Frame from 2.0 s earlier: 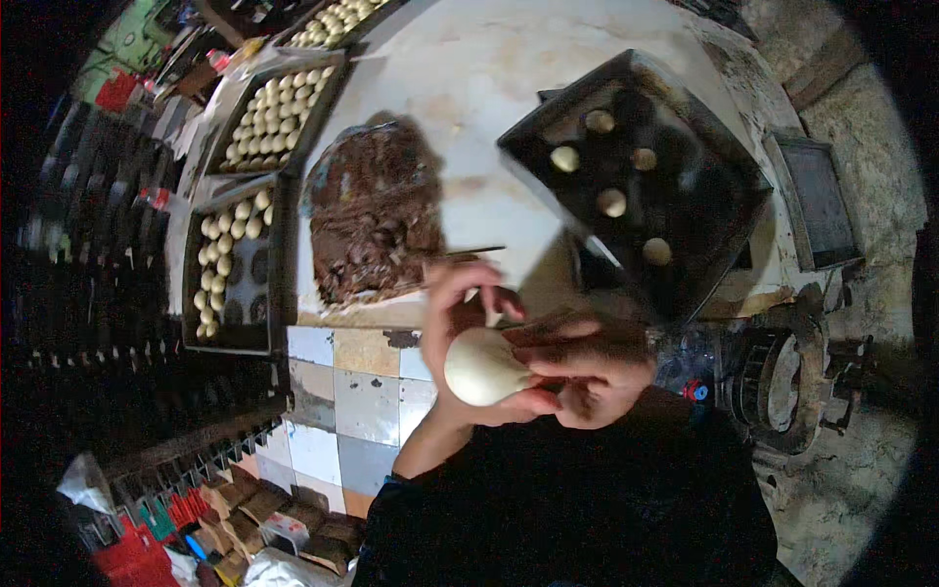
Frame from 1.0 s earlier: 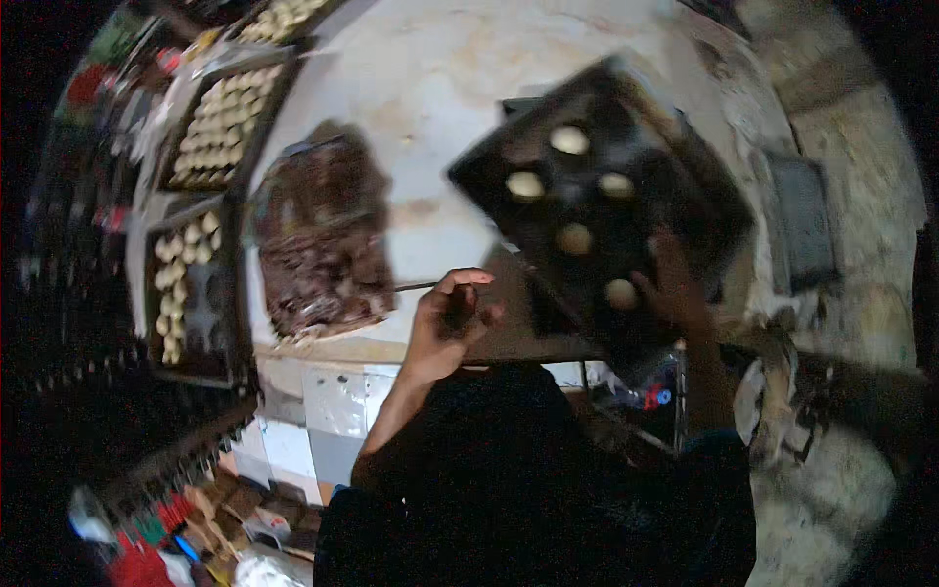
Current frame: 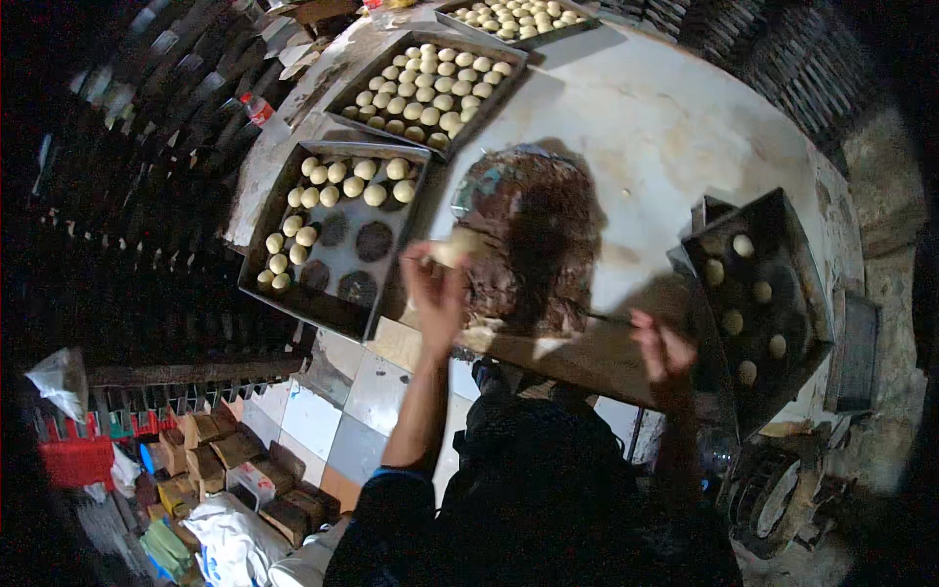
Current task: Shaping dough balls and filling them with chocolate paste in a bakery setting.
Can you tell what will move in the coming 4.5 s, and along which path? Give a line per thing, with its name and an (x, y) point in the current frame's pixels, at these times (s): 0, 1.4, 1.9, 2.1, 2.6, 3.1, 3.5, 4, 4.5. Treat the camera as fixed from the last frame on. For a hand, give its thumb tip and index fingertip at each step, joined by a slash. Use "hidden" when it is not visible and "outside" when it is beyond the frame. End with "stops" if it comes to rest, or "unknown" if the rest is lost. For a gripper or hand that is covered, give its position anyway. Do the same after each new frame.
pale dough ball: (455, 249) (506, 429) (459, 347) (488, 318) (511, 309) (457, 363) (412, 484) (449, 517) (644, 414)
thin metal spatula: (606, 317) (596, 311) (576, 286) (569, 308) (596, 312) (614, 318) stops
left hand: (456, 268)/(428, 242) (481, 434)/(508, 417) (445, 347)/(451, 324) (472, 318)/(477, 306) (485, 306)/(504, 298) (472, 409)/(435, 349) (424, 504)/(402, 498) (417, 566)/(450, 544) (726, 407)/(716, 384)
right hand: (647, 332)/(639, 320) (597, 316)/(599, 296) (598, 311)/(587, 292) (587, 317)/(577, 314) (588, 324)/(588, 304) (474, 397)/(478, 376) (409, 531)/(405, 506) (456, 556)/(452, 541) (707, 425)/(709, 411)

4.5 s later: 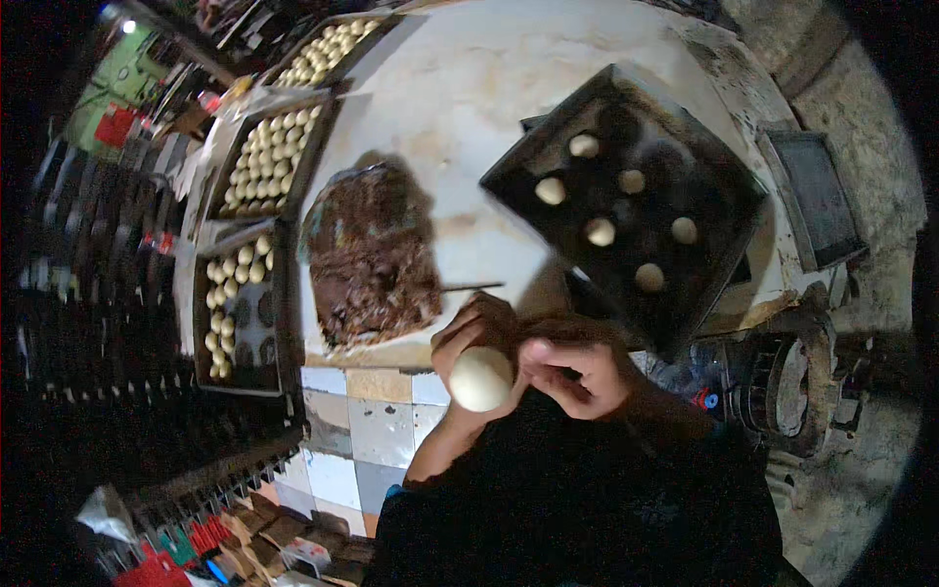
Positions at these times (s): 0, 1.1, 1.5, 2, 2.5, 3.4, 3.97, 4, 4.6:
pale dough ball: (481, 379) (667, 155) stops
pale dough ball: (227, 343) (227, 343) (234, 339) (387, 336) (393, 419) (333, 436) (320, 333) (322, 330) (374, 310)
thin metal spatula: (471, 286) (471, 286) (471, 286) (471, 286) (471, 286) (470, 278) (457, 280) (455, 284) (417, 307)
left hand: (545, 346)/(523, 323) (349, 352)/(338, 344) (240, 332)/(242, 346) (400, 346)/(331, 304) (418, 416)/(371, 374) (328, 435)/(349, 410) (320, 354)/(323, 344) (323, 350)/(327, 343) (362, 317)/(382, 308)
right hand: (534, 373)/(525, 357) (667, 174)/(672, 148) (626, 235)/(633, 208) (432, 332)/(425, 310) (409, 398)/(400, 373) (484, 286)/(473, 262) (477, 288)/(466, 280) (475, 292)/(464, 283) (447, 319)/(431, 307)

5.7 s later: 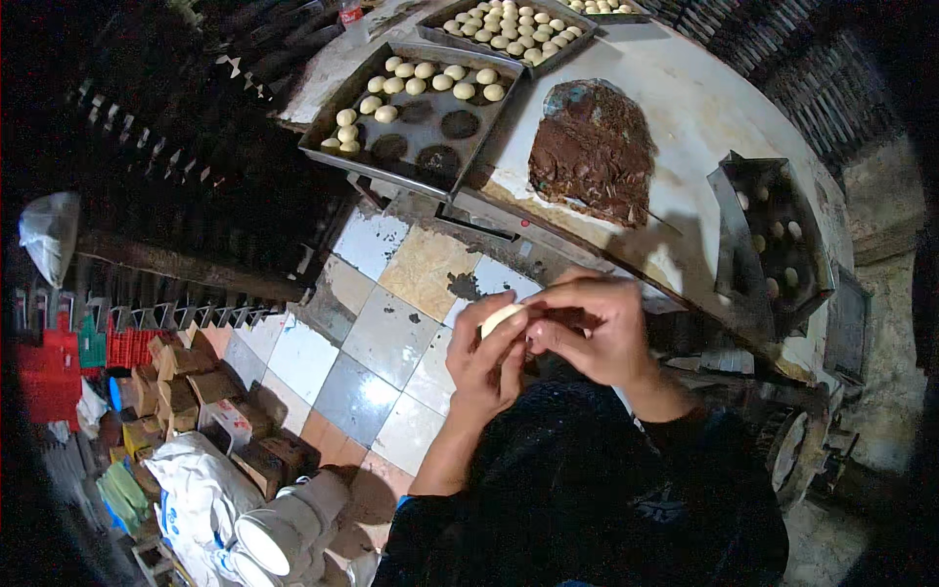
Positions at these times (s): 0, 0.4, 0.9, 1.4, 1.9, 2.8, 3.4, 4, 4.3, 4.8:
pale dough ball: (503, 321) (553, 341) (710, 289) hidden hidden (807, 268) stops
pale dough ball: (386, 113) (386, 113) hidden hidden hidden (578, 114) (735, 220) (569, 288) (588, 239) (565, 184)
thin metal spatula: (663, 223) (663, 223) (663, 223) (663, 223) (663, 223) (663, 223) (663, 223) (663, 223) (653, 218) (637, 205)
left hand: (529, 344)/(518, 311) (564, 340)/(597, 318) (804, 290)/(789, 258) (778, 315)/(782, 298) (697, 230)/(695, 205) (572, 133)/(549, 93) (729, 230)/(720, 207) (574, 282)/(585, 282) (581, 246)/(580, 228) (558, 184)/(550, 176)
right hand: (528, 336)/(528, 299) (613, 341)/(621, 312) (776, 289)/(784, 273) (806, 279)/(802, 269) (787, 288)/(797, 270) (734, 210)/(732, 203) (737, 218)/(731, 195) (577, 252)/(560, 250) (655, 236)/(654, 209) (644, 226)/(636, 204)

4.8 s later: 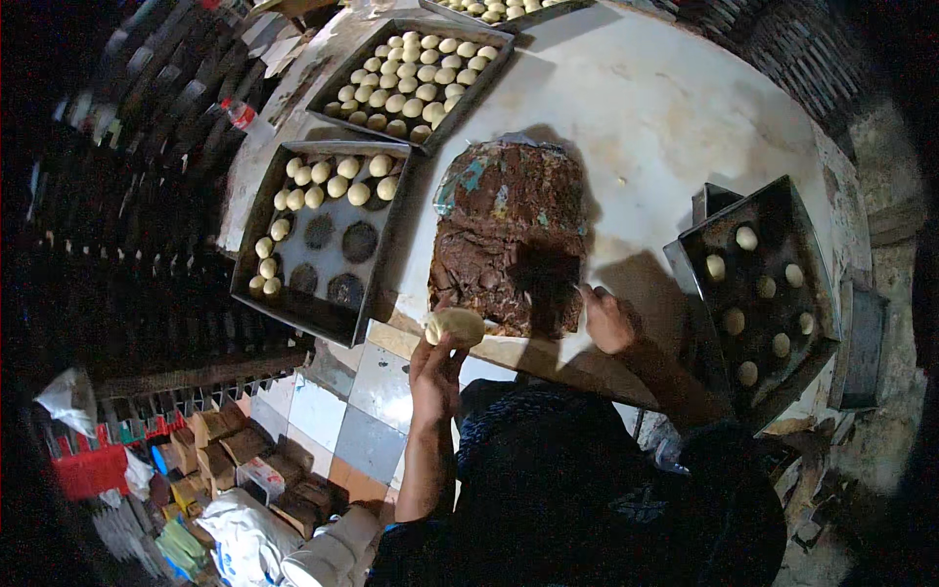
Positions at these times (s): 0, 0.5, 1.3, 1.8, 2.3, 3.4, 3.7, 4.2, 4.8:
pale dough ball: (455, 327) (516, 316) (365, 492) (412, 519) (683, 447) (763, 218) hidden hidden hidden
thin metal spatula: (577, 288) (557, 315) (606, 321) stops
left hand: (441, 337)/(442, 314) (493, 307)/(510, 300) (365, 505)/(364, 458) (443, 523)/(415, 493) (708, 469)/(683, 402) (598, 364)/(585, 346) (484, 415)/(471, 408) (313, 469)/(306, 467) (305, 407)/(308, 408)
right hand: (590, 308)/(578, 284) (580, 333)/(571, 312) (386, 498)/(375, 486) (424, 535)/(421, 525) (688, 467)/(704, 453) (751, 232)/(761, 207) (758, 199)/(774, 172) (392, 464)/(380, 448) (214, 346)/(211, 338)

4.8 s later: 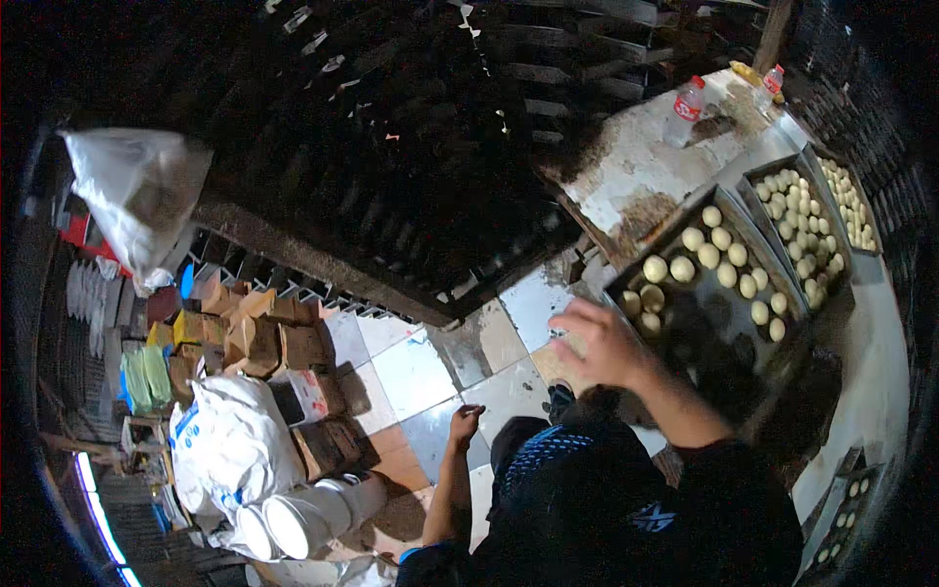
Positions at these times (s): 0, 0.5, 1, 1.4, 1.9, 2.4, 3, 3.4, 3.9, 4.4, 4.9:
metal baking tray with round marks: hidden hidden hidden hidden (463, 232) (482, 342) (394, 437) (754, 469) (875, 450) (881, 449) hidden
left hand: (480, 408)/(477, 408) (482, 331)/(483, 329) (489, 294)/(485, 294) (484, 284)/(480, 282) (441, 278)/(431, 264) (431, 443)/(416, 424) (374, 565)/(341, 543) (523, 557)/(528, 542) (807, 537)/(826, 505) (828, 524)/(839, 499) (857, 514)/(865, 495)
right hand: (560, 342)/(561, 328) (600, 229)/(610, 211) (613, 241)/(624, 225) (613, 238)/(624, 225) (581, 200)/(594, 191) (482, 330)/(471, 333) (622, 455)/(606, 436) (772, 570)/(775, 557) (831, 524)/(844, 511) (829, 523)/(843, 511) (838, 518)/(840, 511)

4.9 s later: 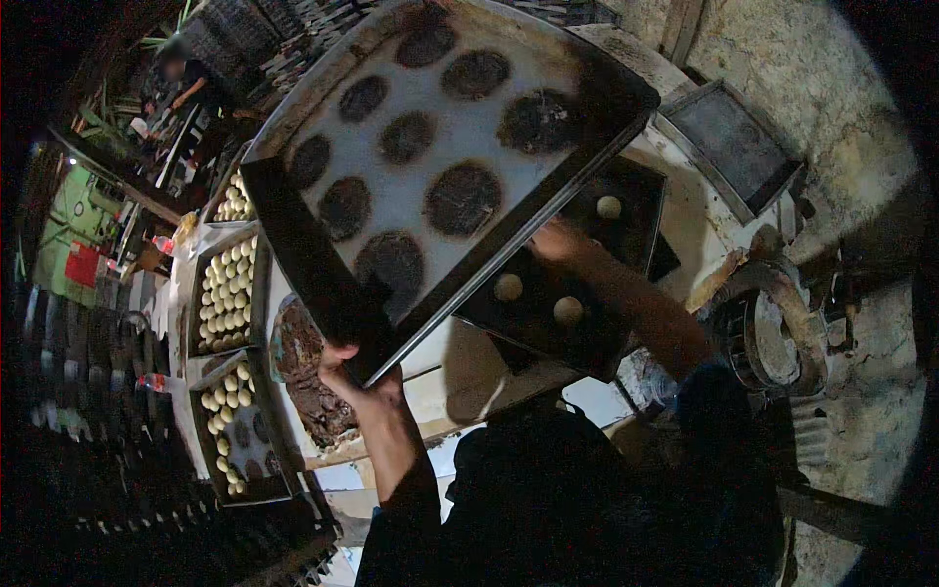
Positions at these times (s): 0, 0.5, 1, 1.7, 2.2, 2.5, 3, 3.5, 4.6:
pale dough ball: (244, 400) (244, 400) (244, 400) (244, 400) (271, 411) (302, 438) (319, 512) (348, 532) (347, 424)
thin metal spatula: (416, 376) (416, 376) (416, 376) hidden hidden hidden hidden (403, 381) (371, 406)
metal baking tray with round marks: (425, 161) (409, 194) (555, 235) (530, 222) stops
left hand: (338, 354)/(339, 315) (351, 391)/(343, 344) (514, 350)/(488, 317) (255, 414)/(253, 416) (289, 414)/(251, 398) (323, 442)/(305, 419) (319, 515)/(331, 497) (337, 534)/(355, 520) (329, 432)/(343, 421)
right hand: (528, 237)/(523, 230) (581, 215)/(577, 201) (700, 252)/(694, 249) (710, 279)/(710, 256) (345, 405)/(339, 384) (332, 468)/(294, 435) (313, 490)/(308, 476) (427, 378)/(409, 362) (407, 403)/(387, 395)

